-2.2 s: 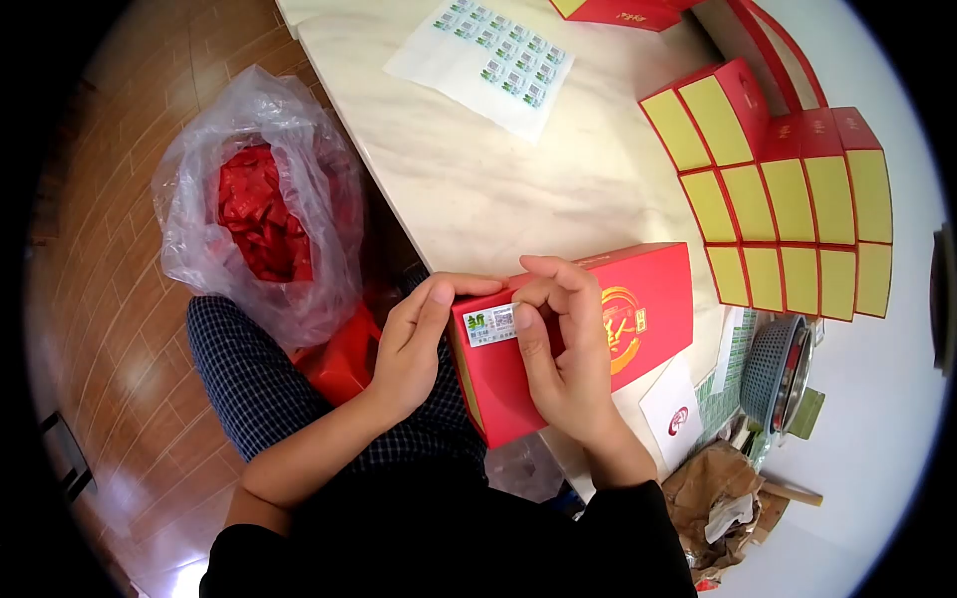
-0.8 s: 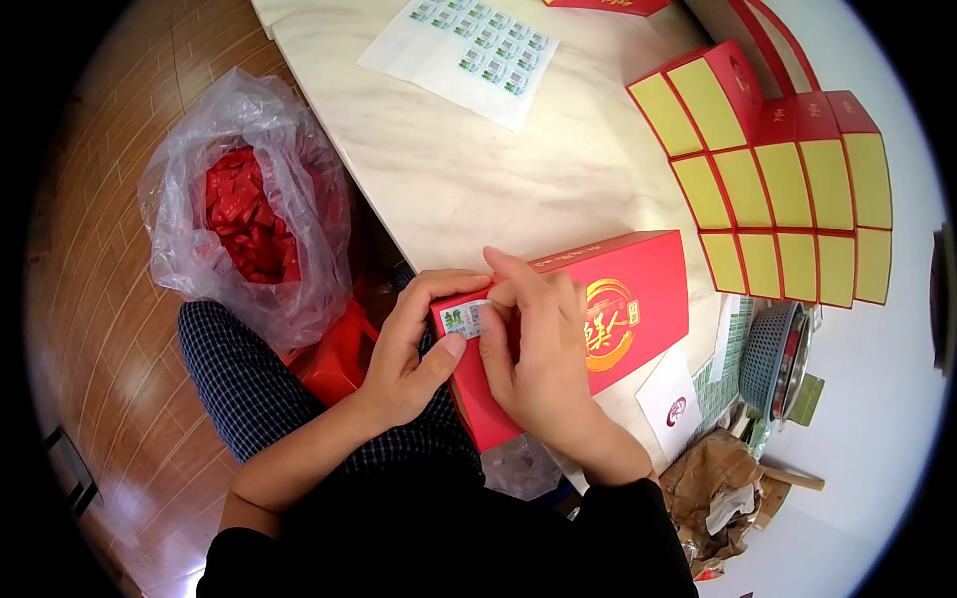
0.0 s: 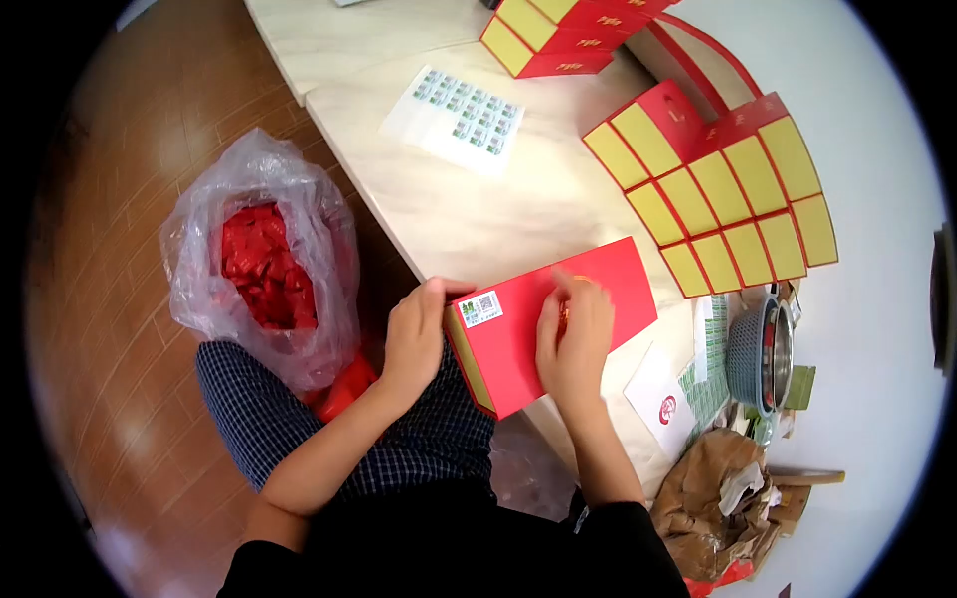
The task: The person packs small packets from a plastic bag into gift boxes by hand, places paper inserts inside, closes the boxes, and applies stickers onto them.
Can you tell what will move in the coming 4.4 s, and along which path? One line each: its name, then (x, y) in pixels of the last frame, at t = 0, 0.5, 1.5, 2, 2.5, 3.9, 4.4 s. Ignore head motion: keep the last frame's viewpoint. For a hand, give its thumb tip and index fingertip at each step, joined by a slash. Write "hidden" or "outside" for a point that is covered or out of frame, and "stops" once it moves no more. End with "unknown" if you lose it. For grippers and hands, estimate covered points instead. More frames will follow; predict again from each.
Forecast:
red gift box with yellow ends: (550, 324) (581, 328) (580, 295) (585, 291) hidden (582, 290) (578, 291)
white QR code sticker: (480, 309) (553, 248) hidden hidden hidden hidden hidden
left hand: (436, 279)/(464, 288) (376, 337)/(407, 258) (512, 293)/(526, 260) (528, 283)/(533, 252) unknown
right hand: (548, 308)/(555, 277) (527, 412)/(627, 367) (718, 320)/(736, 325) (705, 316)/(718, 324) (710, 321)/(719, 326) (698, 321)/(718, 326) (700, 323)/(712, 327)

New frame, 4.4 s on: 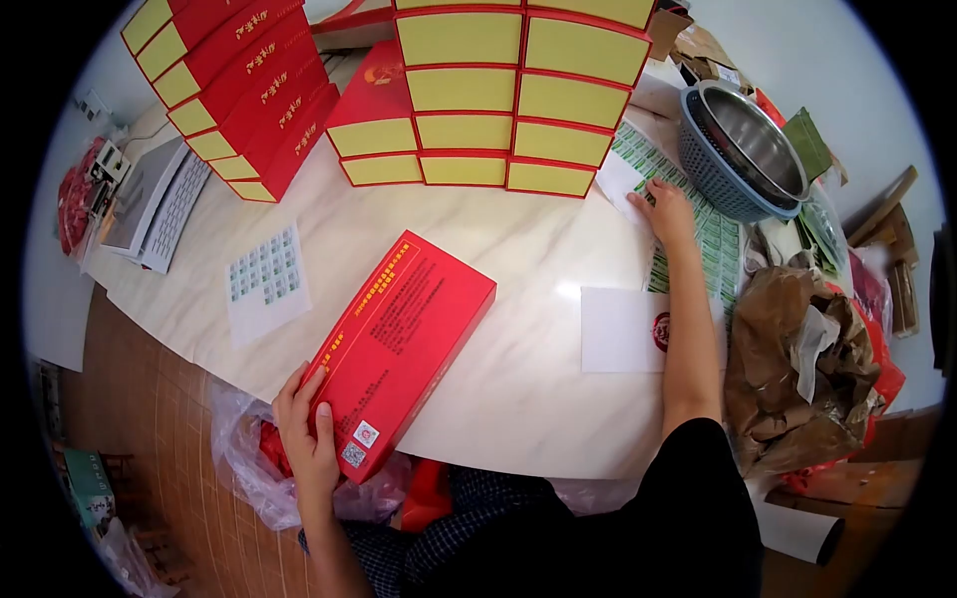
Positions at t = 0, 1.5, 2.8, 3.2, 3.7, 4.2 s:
red gift box with yellow ends: (399, 350) hidden hidden (385, 351) (343, 383) (358, 372)
green label sticker: hidden hidden (648, 186) (688, 156) (360, 405) (372, 408)
right hand: (628, 199)/(650, 187) (634, 189)/(661, 181) (649, 182)/(653, 179) (697, 158)/(700, 151) (363, 402)/(355, 364) (375, 403)/(363, 366)

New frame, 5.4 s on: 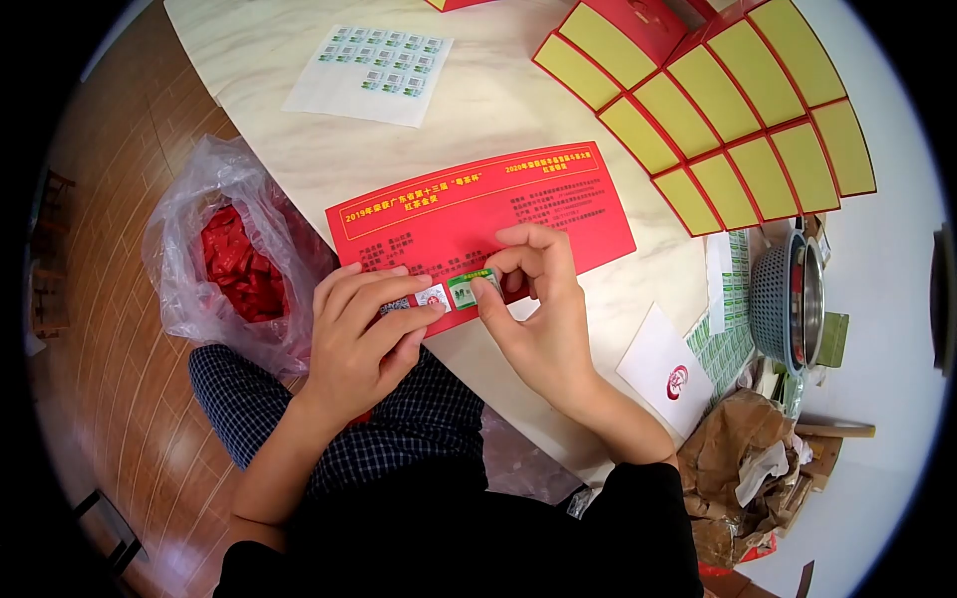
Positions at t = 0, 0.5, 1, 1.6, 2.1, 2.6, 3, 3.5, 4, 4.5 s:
red gift box with yellow ends: hidden (482, 233) (473, 240) (476, 248) (436, 315) hidden hidden hidden hidden hidden
green label sticker: (474, 289) (471, 288) (474, 279) (472, 299) (473, 381) hidden hidden hidden hidden hidden
right hand: (477, 285)/(505, 236) (480, 284)/(504, 235) (577, 189)/(576, 193) (578, 316)/(600, 280) (444, 453)/(470, 400) (770, 90)/(605, 12) unknown

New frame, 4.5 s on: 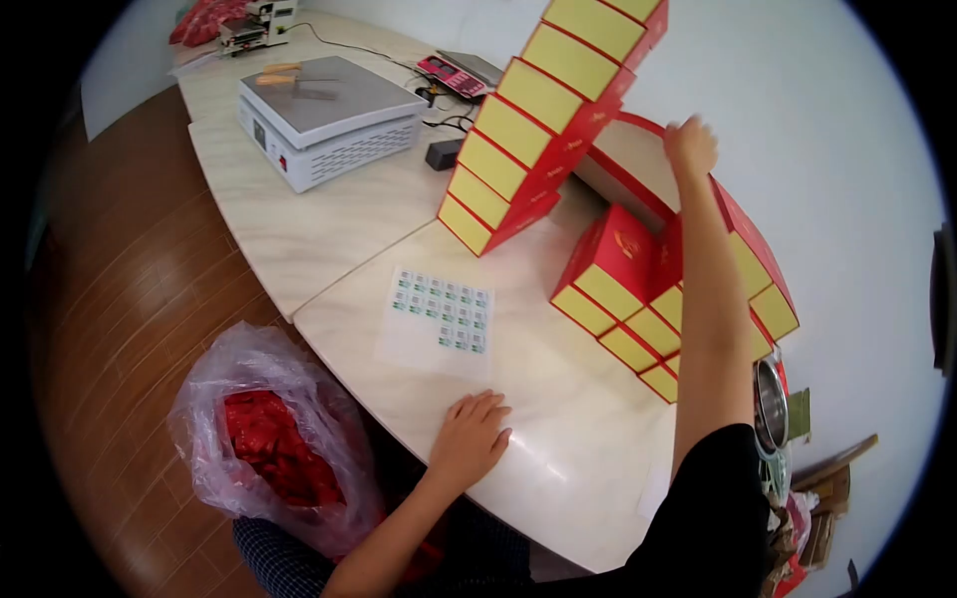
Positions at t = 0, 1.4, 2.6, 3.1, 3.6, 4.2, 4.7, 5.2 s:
red gift box with yellow ends: (616, 262) (553, 436) (582, 491) (572, 448) (558, 427) stops
left hand: (506, 432)/(507, 410) (443, 430)/(441, 403) (488, 444)/(492, 425) (515, 386)/(506, 377) (490, 376)/(494, 375) outside/(308, 596) outside outside
right hand: (674, 122)/(690, 123) (550, 467)/(536, 397) (680, 474)/(677, 450) (629, 447)/(658, 412) (605, 455)/(618, 426) outside unknown

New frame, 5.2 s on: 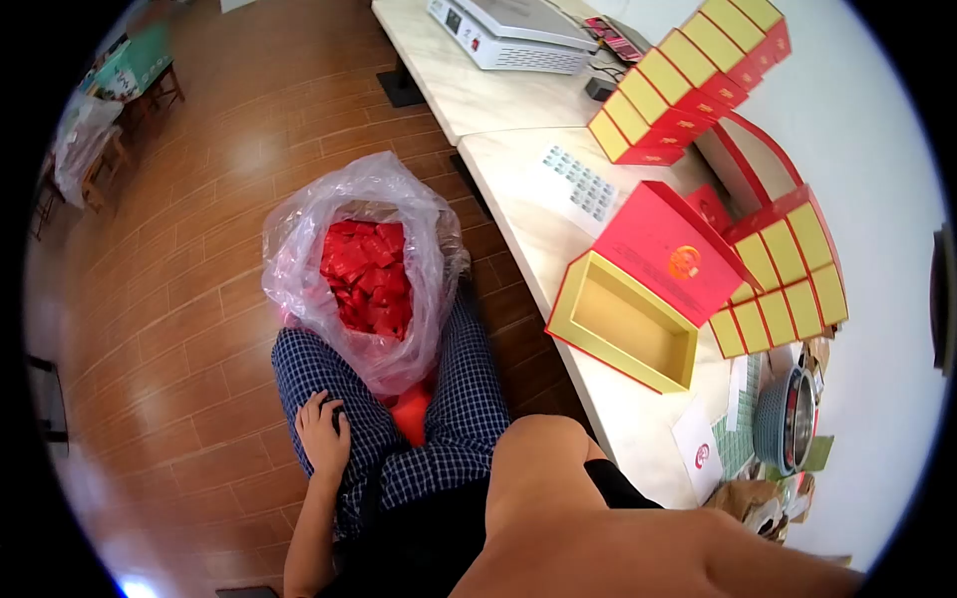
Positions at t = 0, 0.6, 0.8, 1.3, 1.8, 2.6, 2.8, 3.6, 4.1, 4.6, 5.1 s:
clear plastic bag of red packets: (365, 274) (365, 267) (375, 279) (391, 266) (377, 276) (337, 264) (335, 261) (352, 283) (342, 274) stops
bunch of small red packets: hidden hidden hidden hidden hidden hidden hidden hidden (359, 333) (326, 286) (323, 289)
left hand: (339, 416)/(335, 403) (319, 309)/(275, 297) (331, 317)/(292, 327) (350, 295)/(354, 291) (310, 303)/(315, 299) (274, 300)/(264, 303) (275, 272)/(255, 266) (362, 382)/(363, 379) (356, 346)/(349, 350) (318, 273)/(311, 270) (294, 295)/(304, 296)
right hand: outside (389, 288)/(411, 269) (398, 300)/(436, 274) (434, 274)/(484, 284) (422, 311)/(439, 312) (405, 306)/(412, 308) (386, 271)/(388, 264) (389, 374)/(384, 350) (379, 344)/(383, 338) (340, 296)/(344, 287) (341, 296)/(347, 278)

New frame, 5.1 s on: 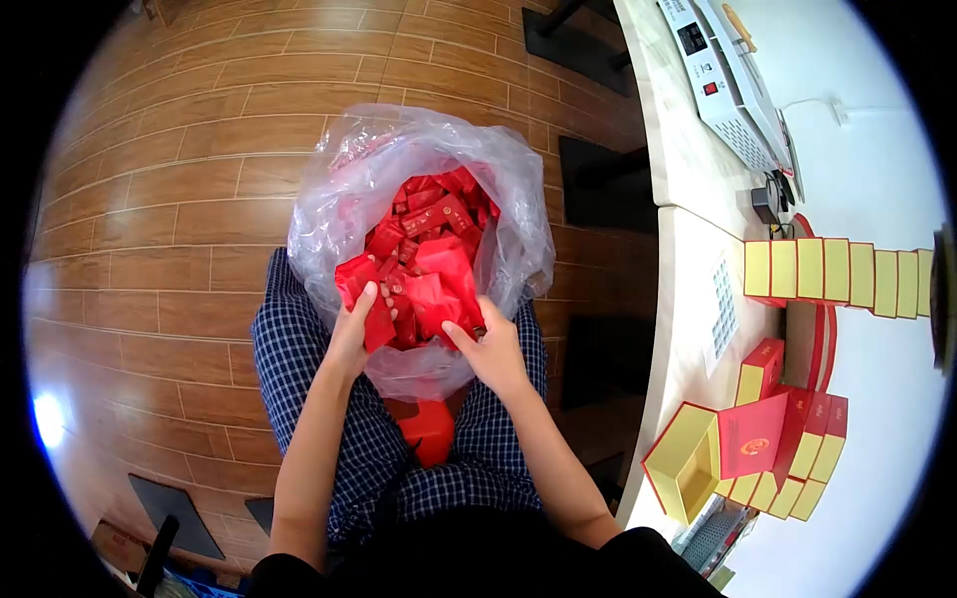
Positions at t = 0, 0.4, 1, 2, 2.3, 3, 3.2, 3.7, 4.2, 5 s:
bunch of small red packets: (419, 293) (413, 298) (379, 371) (414, 329) (395, 317) (358, 316) (357, 324) (350, 335) (341, 343) (369, 331)
left hand: (372, 282)/(380, 279) (399, 308)/(370, 278) (383, 312)/(410, 320) (431, 330)/(400, 294) (414, 303)/(382, 294) (358, 295)/(358, 299) (354, 304)/(358, 308) (351, 318)/(356, 319) (344, 330)/(352, 329) (368, 317)/(367, 308)
right hand: (448, 324)/(459, 296) (434, 323)/(454, 300) (422, 362)/(405, 316) (425, 373)/(432, 361) (417, 369)/(420, 356) (423, 370)/(425, 361) (421, 370)/(420, 364) (420, 362)/(433, 371) (402, 363)/(423, 380) (433, 354)/(433, 344)

